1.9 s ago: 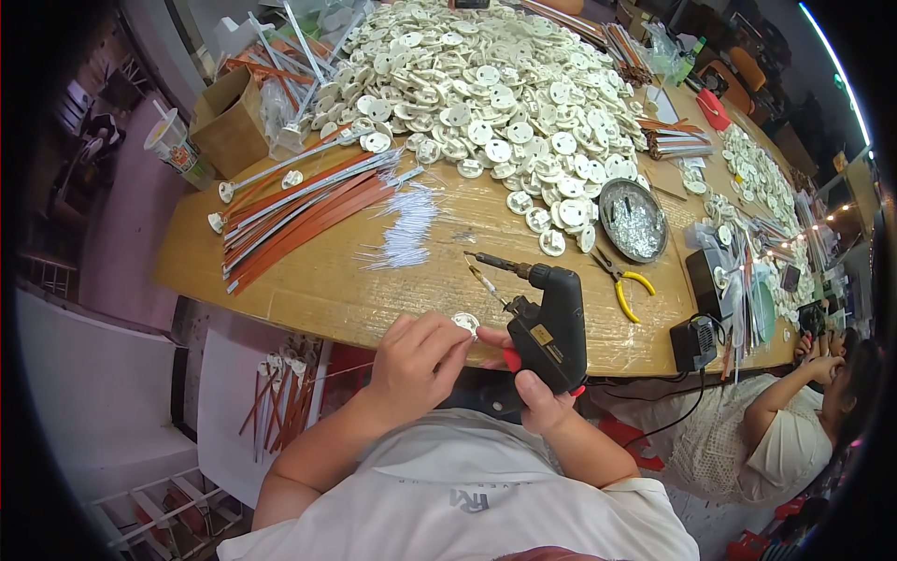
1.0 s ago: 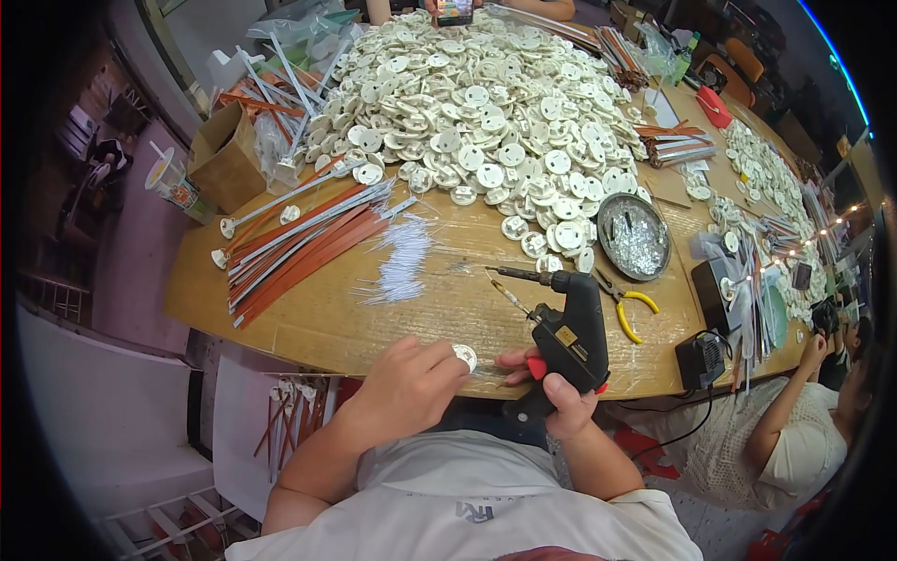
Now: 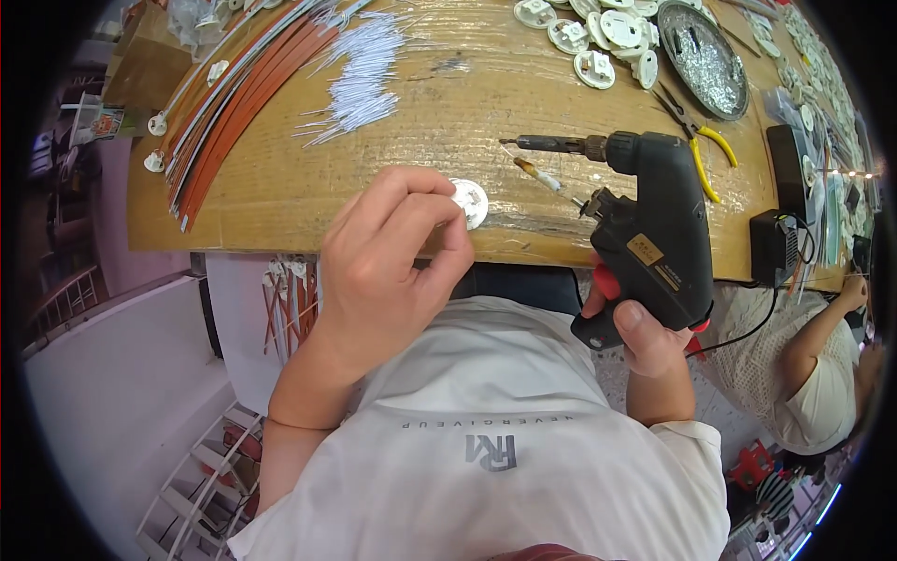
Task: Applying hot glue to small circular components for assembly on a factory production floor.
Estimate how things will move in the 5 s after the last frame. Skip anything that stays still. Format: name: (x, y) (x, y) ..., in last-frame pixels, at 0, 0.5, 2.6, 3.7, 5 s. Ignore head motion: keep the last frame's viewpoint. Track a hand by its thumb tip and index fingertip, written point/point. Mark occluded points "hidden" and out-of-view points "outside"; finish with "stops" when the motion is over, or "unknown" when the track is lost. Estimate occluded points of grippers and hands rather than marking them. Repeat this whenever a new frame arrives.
black soldering gun with red trigger: (656, 238) (649, 240) (624, 241) (616, 242) (643, 237)
left hand: (451, 228)/(449, 216) (443, 210)/(449, 207) unknown
right hand: (615, 312)/(621, 225) (607, 307)/(603, 273) (609, 315)/(593, 260) (601, 312)/(586, 272) (625, 310)/(620, 230)

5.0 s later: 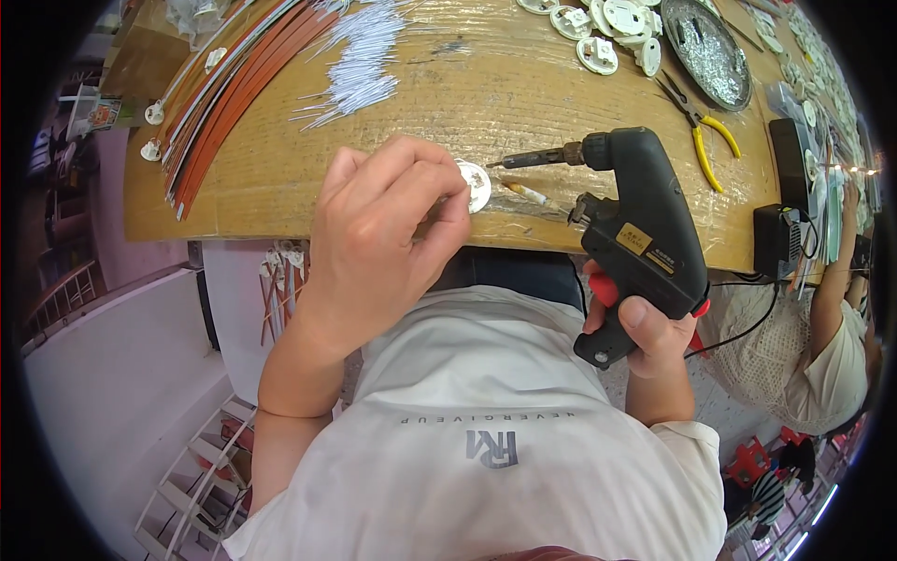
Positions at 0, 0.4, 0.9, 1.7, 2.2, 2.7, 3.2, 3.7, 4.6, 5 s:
black soldering gun with red trigger: (646, 227) (628, 227) (623, 227) (624, 228) (625, 229) (625, 228) (661, 229) (692, 190) (797, 176) (706, 151)
right hand: (629, 300)/(623, 219) (612, 303)/(607, 229) (607, 306)/(596, 238) (609, 303)/(596, 263) (609, 300)/(598, 259) (610, 300)/(600, 253) (639, 302)/(617, 239) (676, 266)/(633, 216) (781, 175)/(763, 162) (680, 211)/(674, 153)

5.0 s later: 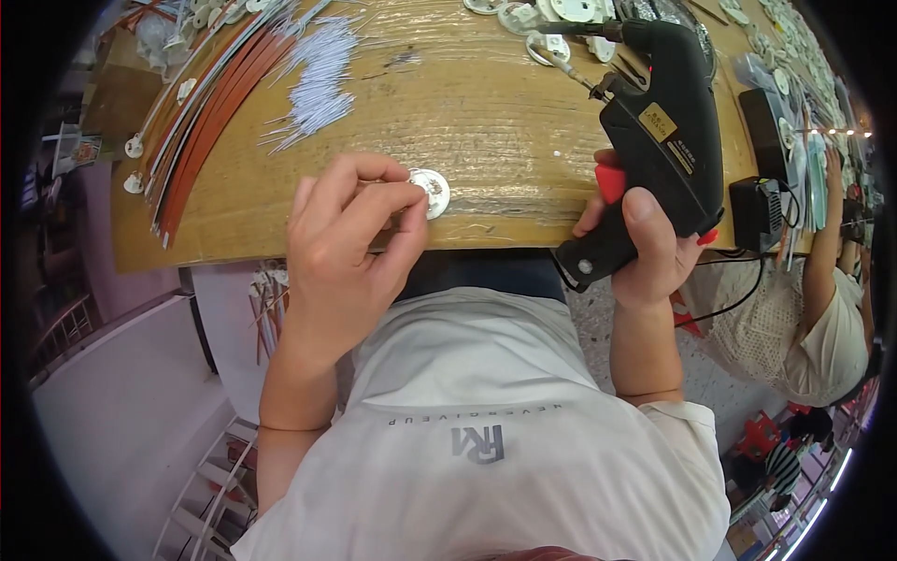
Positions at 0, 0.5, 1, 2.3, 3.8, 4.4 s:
black soldering gun with red trigger: (666, 129) (684, 144) (684, 143) (684, 146) (687, 138) (680, 141)
white round plastic socket disc: (429, 194) (429, 211) (408, 215) (278, 261) hidden hidden
white round plastic socket disc: hidden hidden hidden hidden (415, 57) (400, 183)
left hand: (414, 208)/(414, 200) (400, 216)/(400, 207) (380, 217)/(374, 214) (277, 279)/(271, 274) (408, 71)/(408, 51) (326, 130)/(316, 116)

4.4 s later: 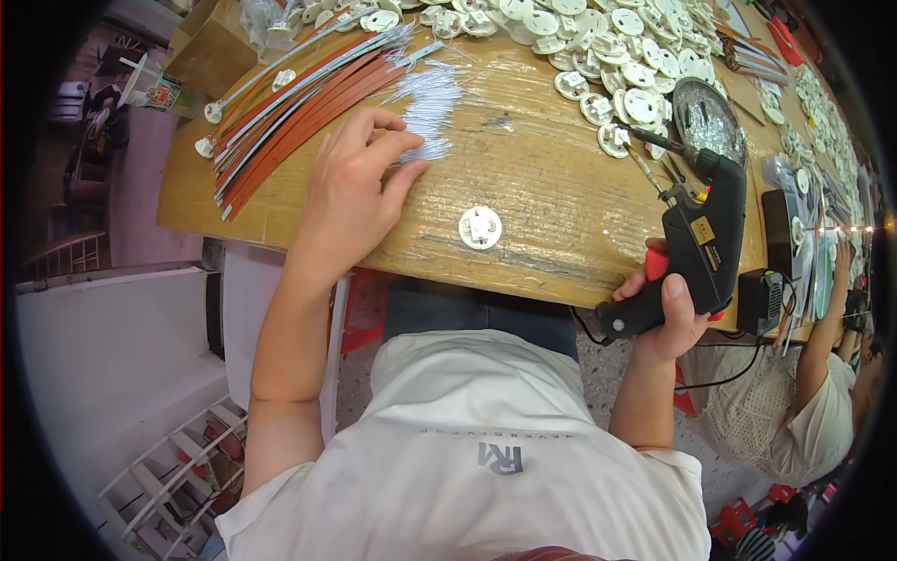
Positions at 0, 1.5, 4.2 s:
black soldering gun with red trigger: (704, 234) (609, 271) (614, 266)
left hand: (421, 164)/(415, 148) (460, 222)/(457, 216) (462, 219)/(459, 213)
right hand: (673, 278)/(667, 232) (582, 332)/(586, 307) (586, 327)/(590, 301)

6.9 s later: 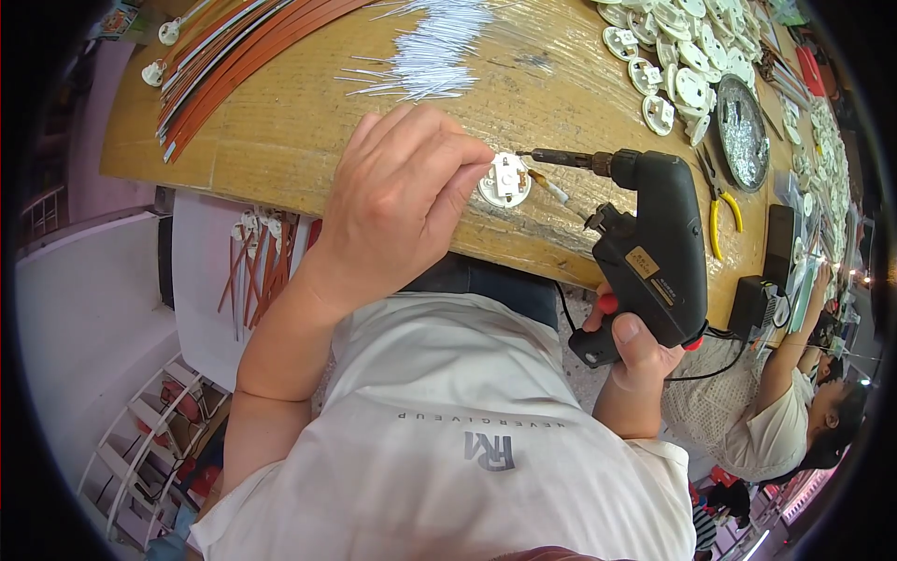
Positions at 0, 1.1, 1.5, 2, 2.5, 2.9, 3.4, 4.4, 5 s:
black soldering gun with red trigger: (655, 252) (679, 249) (656, 213) (687, 228) (653, 192) (695, 250) (653, 271) stops
white round plastic socket disc: (505, 180) (505, 180) (501, 212) (507, 217) (505, 213) (505, 212) (508, 212) hidden (521, 218)
short thin white wire: hidden (469, 211) (466, 211) (517, 198) hidden hidden hidden hidden hidden
right hand: (614, 318)/(618, 266) (643, 312)/(631, 260) (628, 293)/(578, 225) (639, 310)/(568, 210) (623, 270)/(568, 195) (659, 317)/(631, 258) (622, 345)/(643, 255) (623, 337)/(616, 281) (627, 336)/(617, 279)

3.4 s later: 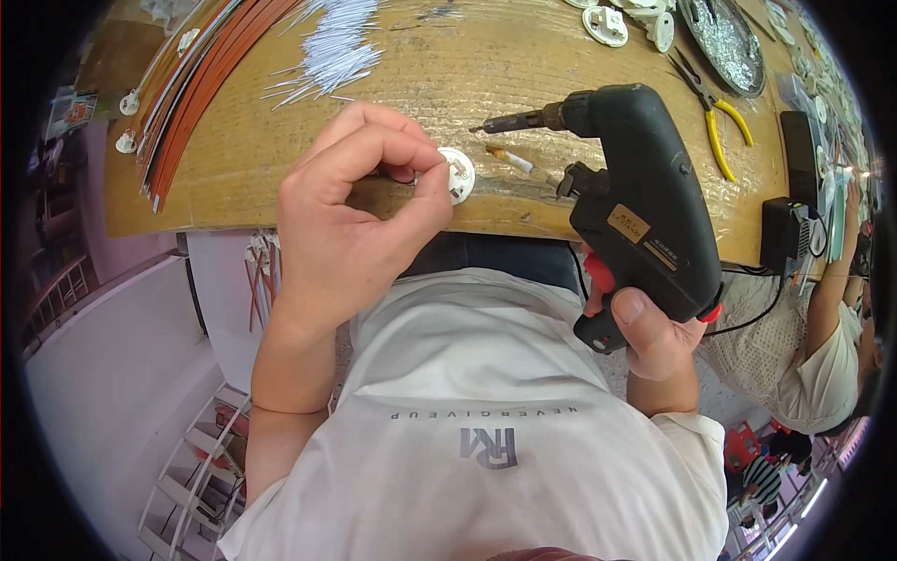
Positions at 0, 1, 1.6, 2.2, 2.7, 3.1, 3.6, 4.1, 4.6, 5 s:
black soldering gun with red trigger: (645, 208) (635, 205) (637, 206) (681, 203) (647, 212) (657, 209) (699, 188) (693, 124) stops
white round plastic socket disc: (454, 175) hidden (455, 178) (455, 176) (458, 177) (457, 177) (454, 178) (430, 187) stops
right hand: (616, 303)/(635, 191) (621, 292)/(604, 226) (624, 291)/(607, 225) (667, 282)/(622, 235) (634, 295)/(615, 217) (636, 293)/(621, 210) (677, 274)/(636, 212) (681, 197)/(640, 144) (682, 189)/(640, 146) (678, 199)/(644, 143)

